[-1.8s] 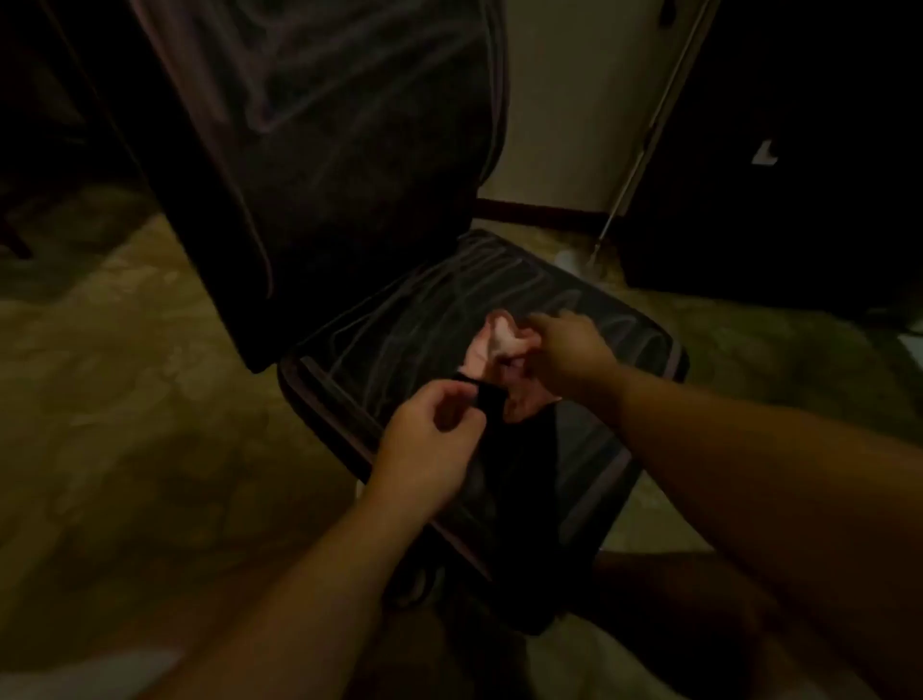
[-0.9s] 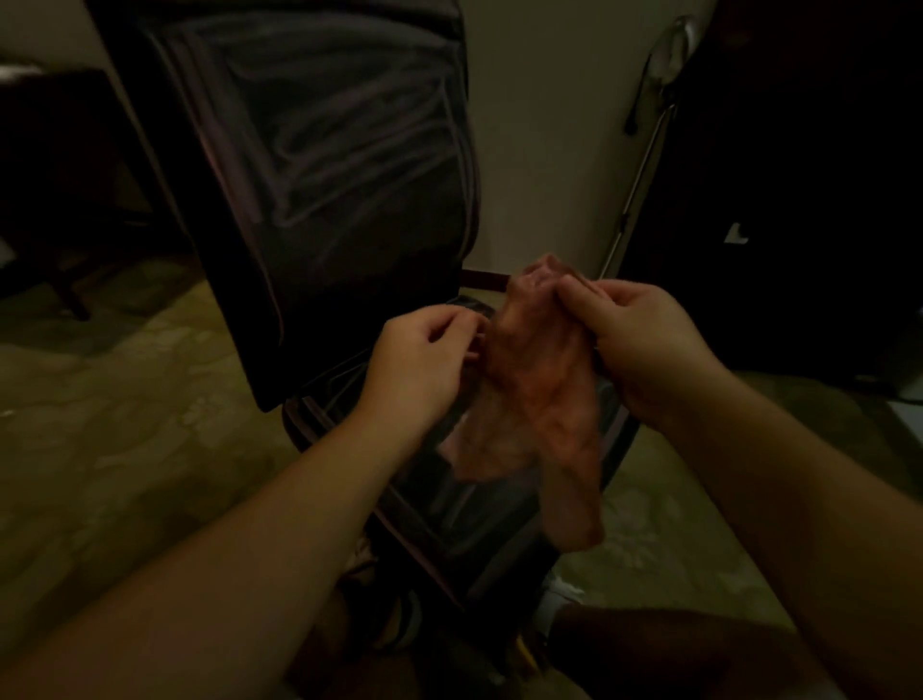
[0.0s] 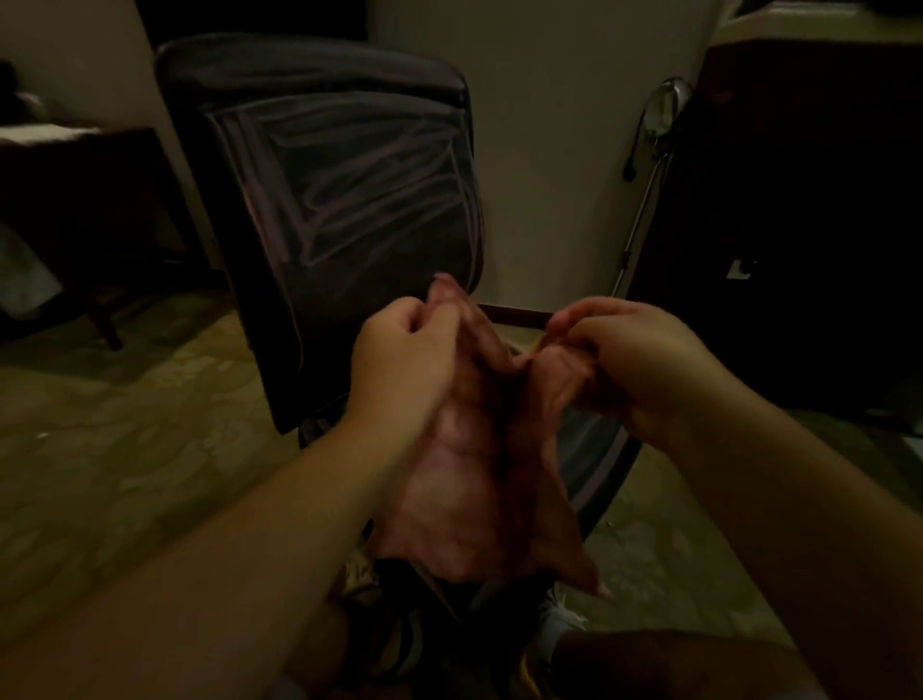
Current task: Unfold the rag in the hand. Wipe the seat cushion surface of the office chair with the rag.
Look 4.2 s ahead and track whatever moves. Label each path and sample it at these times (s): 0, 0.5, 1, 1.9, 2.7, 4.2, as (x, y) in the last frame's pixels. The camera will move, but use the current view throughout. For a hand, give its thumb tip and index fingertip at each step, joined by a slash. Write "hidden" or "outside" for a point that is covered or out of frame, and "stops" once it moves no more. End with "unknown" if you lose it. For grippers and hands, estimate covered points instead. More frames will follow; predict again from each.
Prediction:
pink rag: (487, 447) (494, 409) (506, 402) (500, 437) (608, 484) (643, 443)
left hand: (448, 302)/(450, 336) (470, 300)/(494, 327) (480, 330)/(484, 313) (482, 422)/(465, 408) (568, 441)/(583, 467) (562, 469)/(551, 457)
right hand: (568, 341)/(544, 326) (501, 343)/(518, 346) (518, 262)/(516, 301) (519, 421)/(533, 411) (614, 470)/(602, 442) (639, 422)/(648, 423)

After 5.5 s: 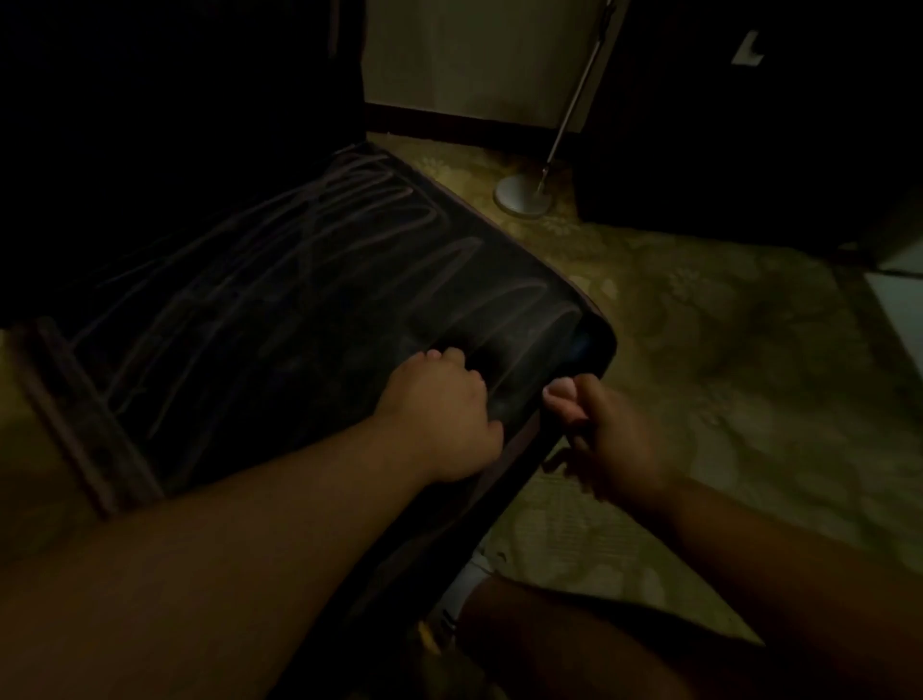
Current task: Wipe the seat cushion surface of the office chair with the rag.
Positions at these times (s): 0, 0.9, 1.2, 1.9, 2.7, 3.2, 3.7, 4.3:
pink rag: (568, 411) (543, 437) (502, 456) (453, 508) (421, 584) (477, 556) (509, 573) (551, 528)
black office chair: (317, 354) (325, 369) (330, 372) (317, 380) (318, 362) (312, 354) (332, 337) (328, 324)
left hand: (498, 415)/(465, 389) (303, 573)/(287, 482) (151, 536)/(82, 488) (149, 538)/(205, 520) (233, 555)/(261, 539) (293, 581)/(287, 547) (254, 540)/(251, 512) (293, 572)/(260, 524)
right hand: (558, 417)/(552, 407) (551, 470)/(548, 430) (508, 472)/(507, 444) (449, 514)/(447, 496) (416, 581)/(425, 565) (485, 575)/(456, 554) (492, 572)/(504, 557) (532, 523)/(538, 512)

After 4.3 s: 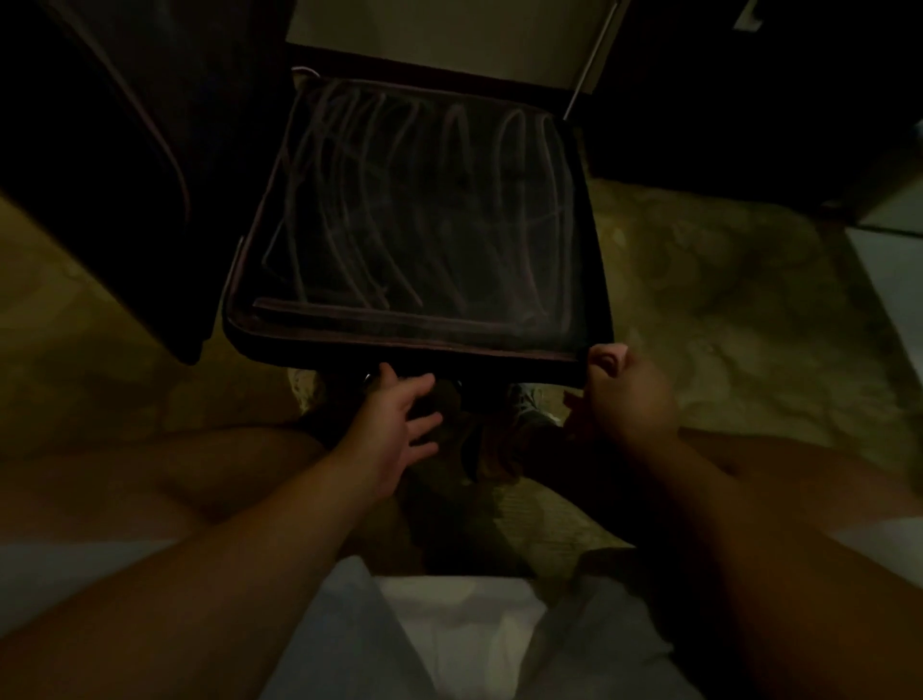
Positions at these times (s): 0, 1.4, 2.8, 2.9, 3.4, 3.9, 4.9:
pink rag: (603, 367) (546, 351) (514, 345) (489, 352) (485, 356) (481, 352) (466, 350)
left hand: (427, 377)/(383, 363) (311, 341)/(303, 353) (354, 380)/(315, 351) (352, 379)/(313, 348) (334, 375)/(313, 354) (295, 360)/(298, 353) (305, 376)/(310, 361)
right hand: (589, 361)/(590, 359) (546, 339)/(540, 357) (528, 322)/(509, 335) (503, 333)/(486, 355) (494, 339)/(475, 345) (481, 329)/(468, 346) (467, 330)/(455, 341)

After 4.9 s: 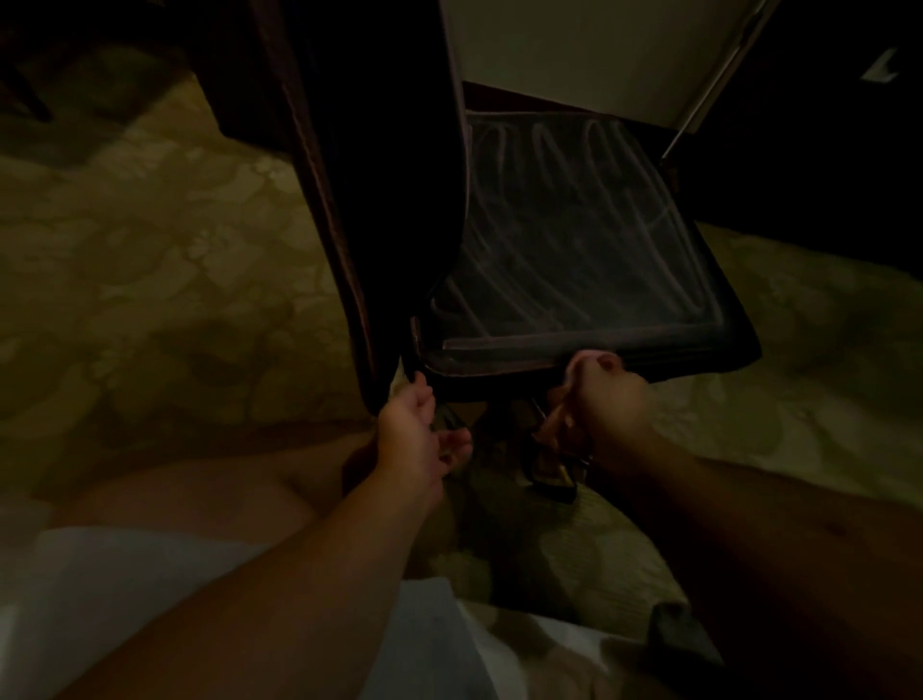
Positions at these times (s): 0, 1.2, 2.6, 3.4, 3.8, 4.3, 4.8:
pink rag: (574, 387) (514, 397) (663, 420) (552, 500) (562, 419) (557, 469) (577, 380)
black office chair: (555, 245) (590, 256) (543, 254) (537, 311) (534, 302) (535, 294) (549, 294)
left hand: (418, 389)/(417, 374) (492, 437)/(476, 392) (492, 403)/(451, 371) (466, 402)/(421, 385) (460, 395)/(418, 385) (457, 389)/(406, 381) (539, 460)/(530, 437)
right hand: (578, 366)/(563, 376) (512, 393)/(502, 410) (653, 423)/(683, 419) (541, 507)/(552, 491) (549, 422)/(562, 426) (560, 474)/(564, 463) (572, 377)/(585, 382)

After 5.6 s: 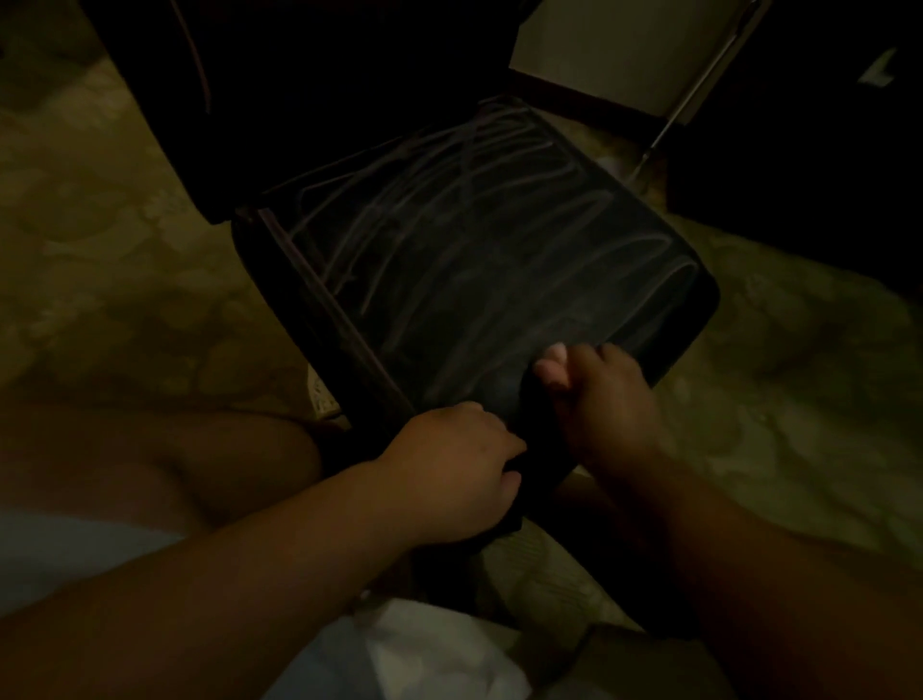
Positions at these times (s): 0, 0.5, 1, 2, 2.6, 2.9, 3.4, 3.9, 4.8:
pink rag: (552, 369) (595, 384) (658, 324) (614, 385) (648, 380) (626, 435) (647, 394) (620, 560) (583, 535)
left hand: (522, 469)/(513, 456) (544, 460)/(521, 448) (569, 440)/(555, 400) (506, 417)/(484, 417) (512, 448)/(530, 391) (499, 438)/(522, 390) (483, 439)/(502, 395) (533, 476)/(565, 416) (500, 486)/(534, 433)
right hand: (547, 366)/(557, 370) (590, 383)/(594, 389) (647, 328)/(650, 329) (610, 381)/(617, 384) (639, 373)/(653, 384) (620, 430)/(631, 443) (643, 391)/(651, 403) (601, 514)/(597, 531) (574, 495)/(586, 501)

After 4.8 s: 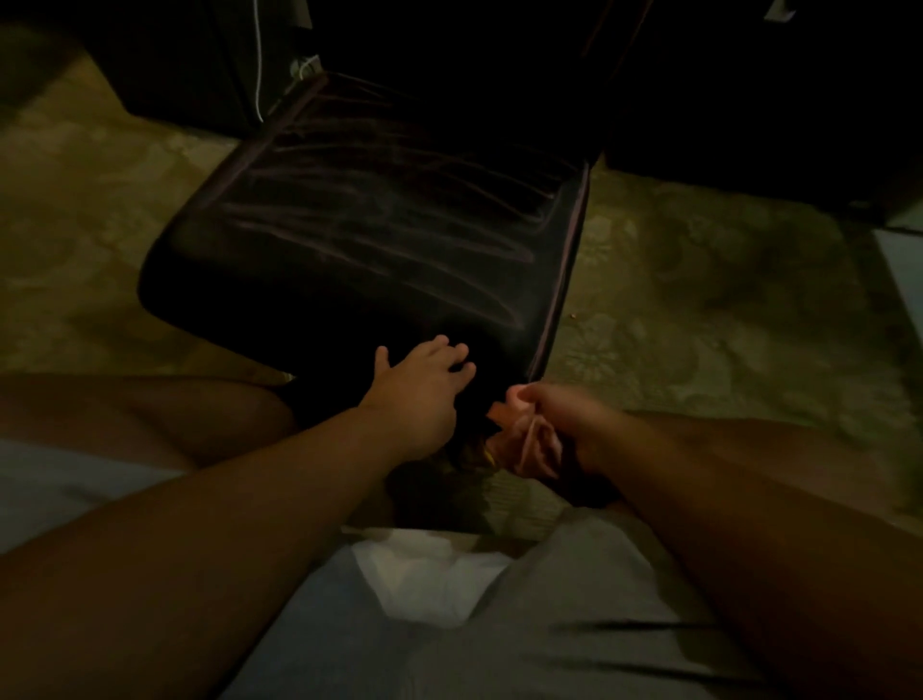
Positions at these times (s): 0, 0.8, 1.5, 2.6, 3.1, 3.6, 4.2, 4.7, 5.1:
pink rag: (525, 436) (492, 417) (503, 372) (492, 365) (474, 356) (463, 363) (490, 334) (501, 328) (519, 323)
left hand: (449, 408)/(476, 361) (431, 392)/(452, 344) (418, 404)/(435, 353) (398, 397)/(413, 364) (371, 388)/(390, 360) (417, 389)/(432, 358) (406, 397)/(404, 384) (439, 376)/(445, 337) (430, 386)/(434, 344)
right hand: (515, 406)/(522, 405) (482, 410)/(494, 431) (491, 347)/(499, 381) (474, 357)/(481, 365) (458, 350)/(466, 355) (452, 369)/(455, 365) (474, 333)/(479, 338) (486, 322)/(492, 324) (505, 310)/(508, 316)

